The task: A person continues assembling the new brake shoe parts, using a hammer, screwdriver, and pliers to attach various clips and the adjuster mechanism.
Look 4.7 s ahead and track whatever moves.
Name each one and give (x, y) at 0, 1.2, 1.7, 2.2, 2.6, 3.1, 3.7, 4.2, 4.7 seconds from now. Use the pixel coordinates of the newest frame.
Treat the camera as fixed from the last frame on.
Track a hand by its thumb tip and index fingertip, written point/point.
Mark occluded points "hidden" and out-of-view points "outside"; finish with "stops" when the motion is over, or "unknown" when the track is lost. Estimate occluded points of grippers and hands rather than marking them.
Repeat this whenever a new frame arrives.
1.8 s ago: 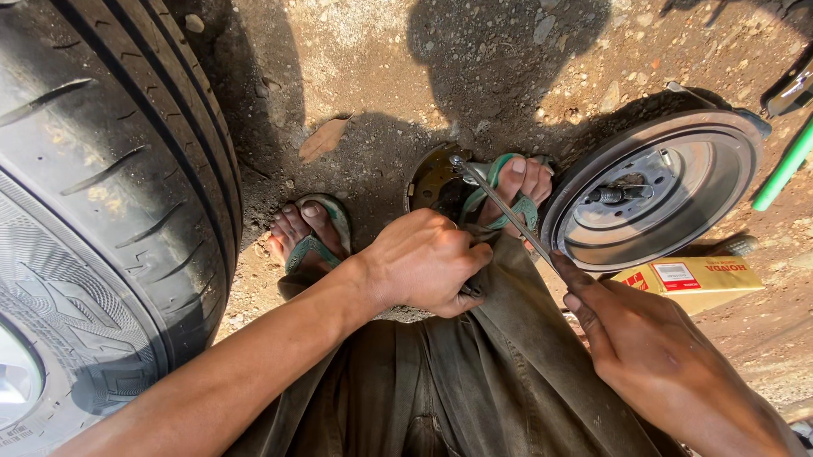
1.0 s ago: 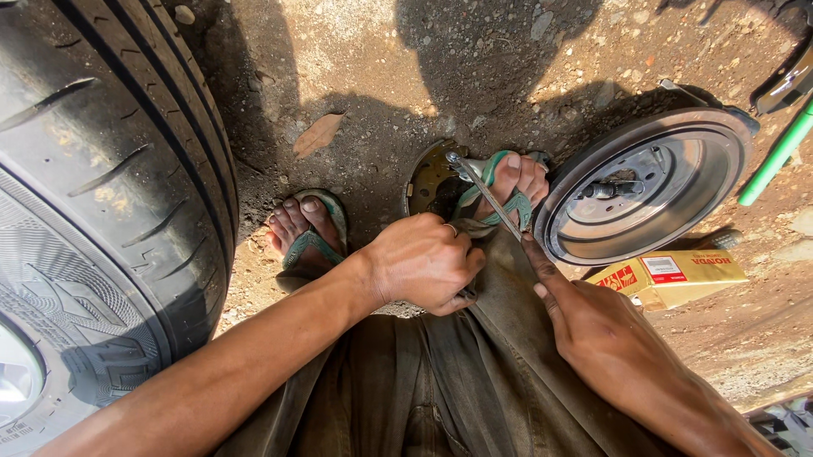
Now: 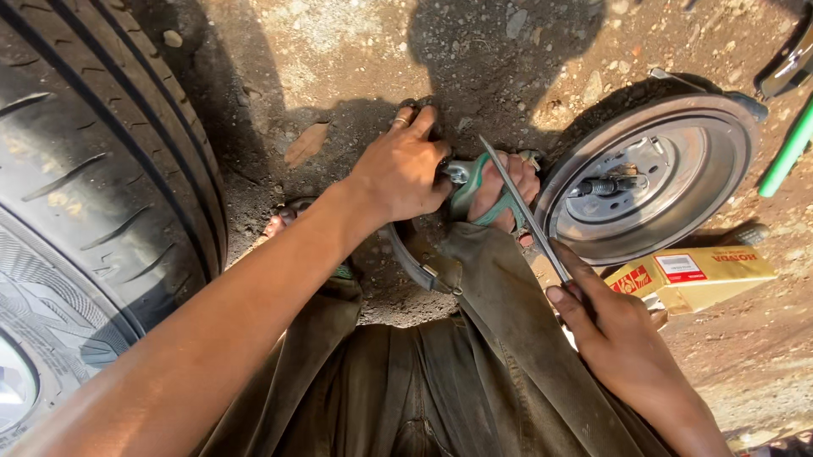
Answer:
red-handled screwdriver: (556, 264) (524, 248) (515, 239) (537, 257) (531, 251) (530, 247) (507, 265) (529, 244) (521, 250)
ball-peen hammer: hidden hidden hidden hidden hidden hidden hidden (729, 436) (674, 403)
curved brake shoe with lever: (404, 239) (403, 240) (402, 235) (399, 196) stops
left hand: (440, 196)/(441, 169) (428, 207)/(430, 179) (430, 203)/(438, 167) (587, 354)/(594, 333) (566, 330)/(596, 311) (565, 317)/(584, 309) (528, 352)/(558, 329) (579, 332)/(585, 299) (574, 334)/(572, 306)
right hand: (558, 303)/(558, 252) (551, 314)/(536, 257) (529, 293)/(520, 241) (798, 374)/(731, 303) (479, 156)/(483, 154) (494, 330)/(513, 333) (568, 361)/(548, 365) (688, 436)/outside (663, 430)/(625, 376)

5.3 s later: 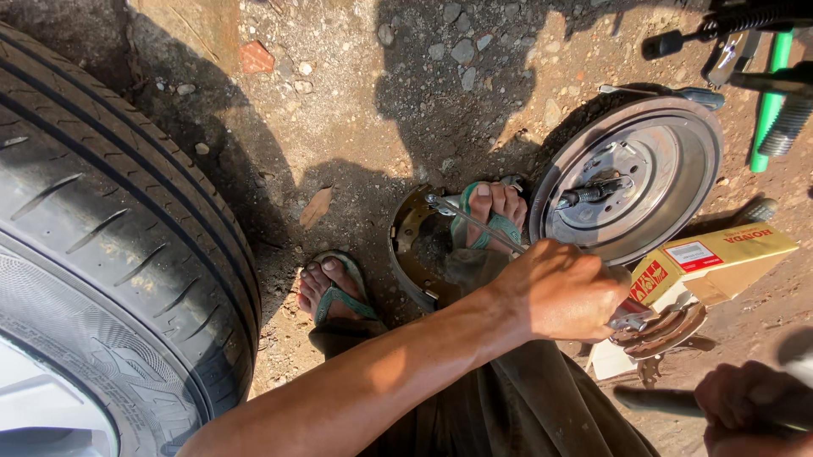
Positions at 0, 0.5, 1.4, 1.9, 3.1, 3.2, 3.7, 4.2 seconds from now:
red-handled screwdriver: (536, 261) (537, 254) (543, 252) (522, 257) (549, 254) (558, 242) (556, 249) (549, 239)
ball-peen hammer: (750, 401) (716, 366) (712, 351) (701, 339) (714, 359) (708, 354) (726, 372) (750, 367)
left hand: (605, 328)/(598, 290) (621, 323)/(605, 297) (626, 309)/(620, 290) (597, 330)/(589, 301) (633, 308)/(631, 295) (646, 302)/(643, 282) (663, 294)/(658, 274) (631, 274)/(629, 266)
right hand: (776, 429)/(759, 408) (743, 376)/(729, 365) (742, 360)/(707, 335) (725, 357)/(700, 326) (740, 351)/(727, 356) (708, 379)/(714, 366) (769, 371)/(739, 375) (768, 343)/(744, 357)

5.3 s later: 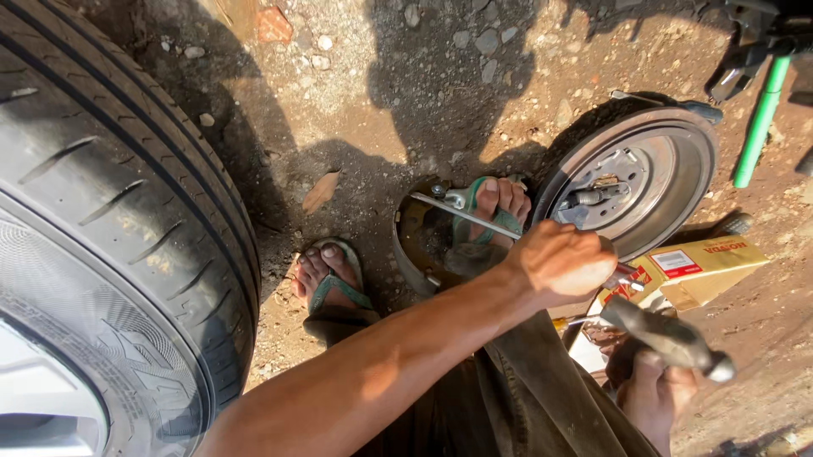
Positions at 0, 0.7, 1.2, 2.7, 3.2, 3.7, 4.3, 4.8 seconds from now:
red-handled screwdriver: (526, 240) (492, 285) (486, 287) (491, 282) (493, 277) (489, 289) (498, 292) (496, 290)
ball-peen hammer: (654, 349) (709, 363) (710, 358) (705, 420) (720, 400) (681, 413) (626, 325) (567, 310)
left hand: (598, 282)/(611, 268) (556, 437)/(538, 357) (550, 430)/(523, 354) (556, 412)/(550, 352) (558, 404)/(548, 345) (547, 414)/(539, 351) (562, 367)/(553, 350) (543, 393)/(542, 357)
right hand: (666, 353)/(691, 350) (754, 389)/(689, 368) (745, 385)/(677, 362) (676, 424)/(691, 451) (658, 426)/(682, 454) (642, 419)/(647, 406) (608, 329)/(605, 337) (552, 336)/(550, 330)

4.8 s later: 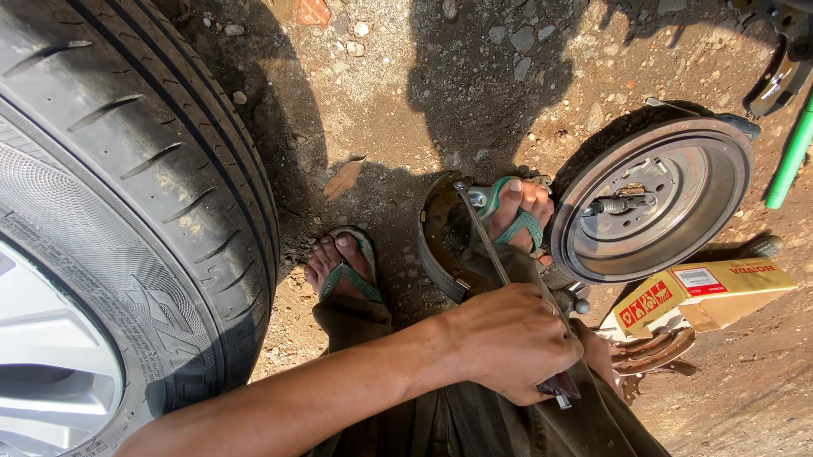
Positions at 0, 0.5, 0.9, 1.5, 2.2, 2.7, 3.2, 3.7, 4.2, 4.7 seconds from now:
red-handled screwdriver: (509, 287) (523, 275) (530, 279) (510, 280) (512, 284) (505, 282) (486, 275) (467, 268) (446, 269) (433, 275)
curved brake shoe with lever: (433, 237) (433, 237) (435, 248) (440, 253) (449, 252) (450, 252) (448, 250) (446, 241) stops
left hand: (551, 394)/(552, 358) (527, 345)/(536, 287) (450, 183)/(436, 212) (461, 188)/(446, 220) (461, 188)/(452, 220) (462, 191)/(445, 219) (461, 191)/(445, 218) (440, 244)/(437, 211) (449, 366)/(467, 326) (432, 353)/(439, 340)
right hand: (561, 343)/(559, 337) (567, 371)/(575, 306) (567, 338)/(538, 277) (538, 349)/(514, 294) (511, 338)/(514, 283) (504, 340)/(513, 284) (481, 339)/(493, 280) (447, 324)/(471, 272) (446, 321)/(440, 321) (566, 354)/(568, 336)

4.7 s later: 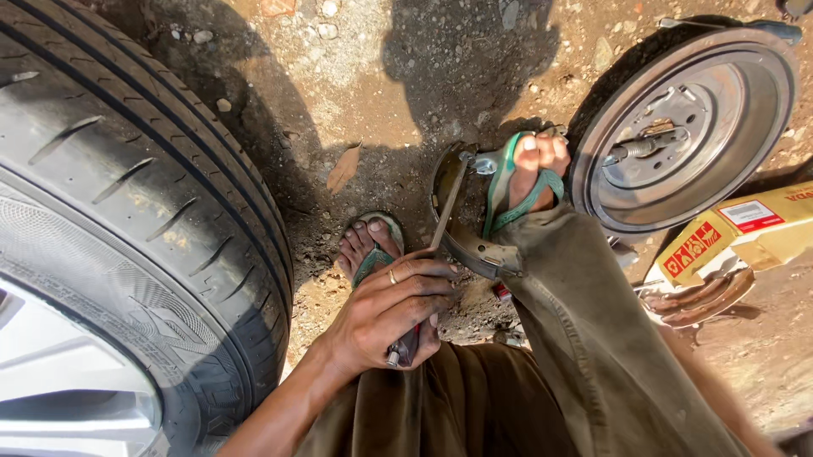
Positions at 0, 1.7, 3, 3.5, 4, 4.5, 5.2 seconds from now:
red-handled screwdriver: (432, 251) (453, 250) (445, 251) (444, 250) (415, 214) (323, 163) (343, 182)
ball-peen hammer: hidden hidden (538, 449) outside (686, 235) (655, 359) (643, 301)
curved brake shoe with lever: (447, 225) (447, 225) (447, 225) (447, 225) (447, 225) (447, 225) (438, 211)
left hand: (441, 332)/(449, 317) (478, 316)/(454, 317) (473, 312)/(452, 317) (467, 312)/(451, 308) (439, 226)/(413, 252) (311, 184)/(344, 198) (356, 205)/(375, 209)

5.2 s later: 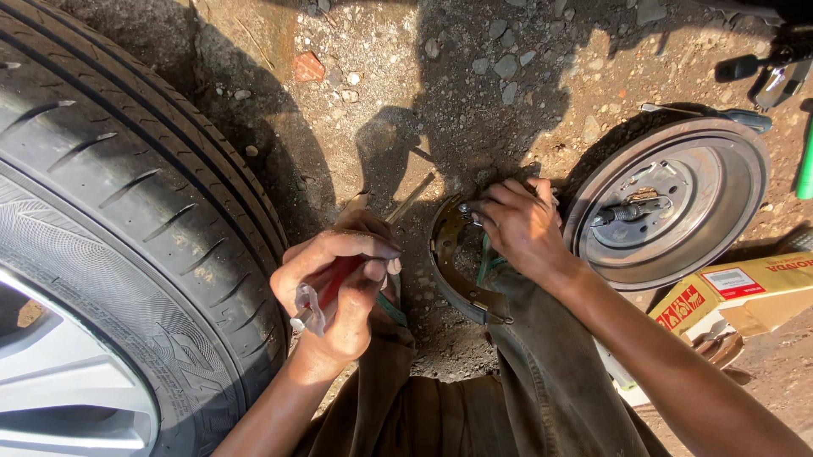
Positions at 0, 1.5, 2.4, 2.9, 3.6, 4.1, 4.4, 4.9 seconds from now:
red-handled screwdriver: (368, 239) (442, 258) (454, 262) (390, 235) (413, 245) (411, 246) (425, 255) (441, 260)
curved brake shoe with lever: (443, 259) (459, 265) (461, 244) (449, 259) (448, 264) (446, 267) (453, 269) (459, 275)
left hand: (377, 260)/(391, 262) (450, 315)/(436, 307) (469, 320)/(462, 316) (396, 271)/(378, 271) (429, 282)/(416, 285) (429, 274)/(414, 281) (447, 285)/(435, 291) (459, 291)/(451, 294)
right hand: (481, 221)/(479, 210) (484, 218)/(483, 213) (505, 210)/(504, 205) (489, 222)/(480, 213) (483, 216)/(481, 205) (470, 204)/(469, 197) (484, 206)/(478, 204) (482, 207)/(481, 207)

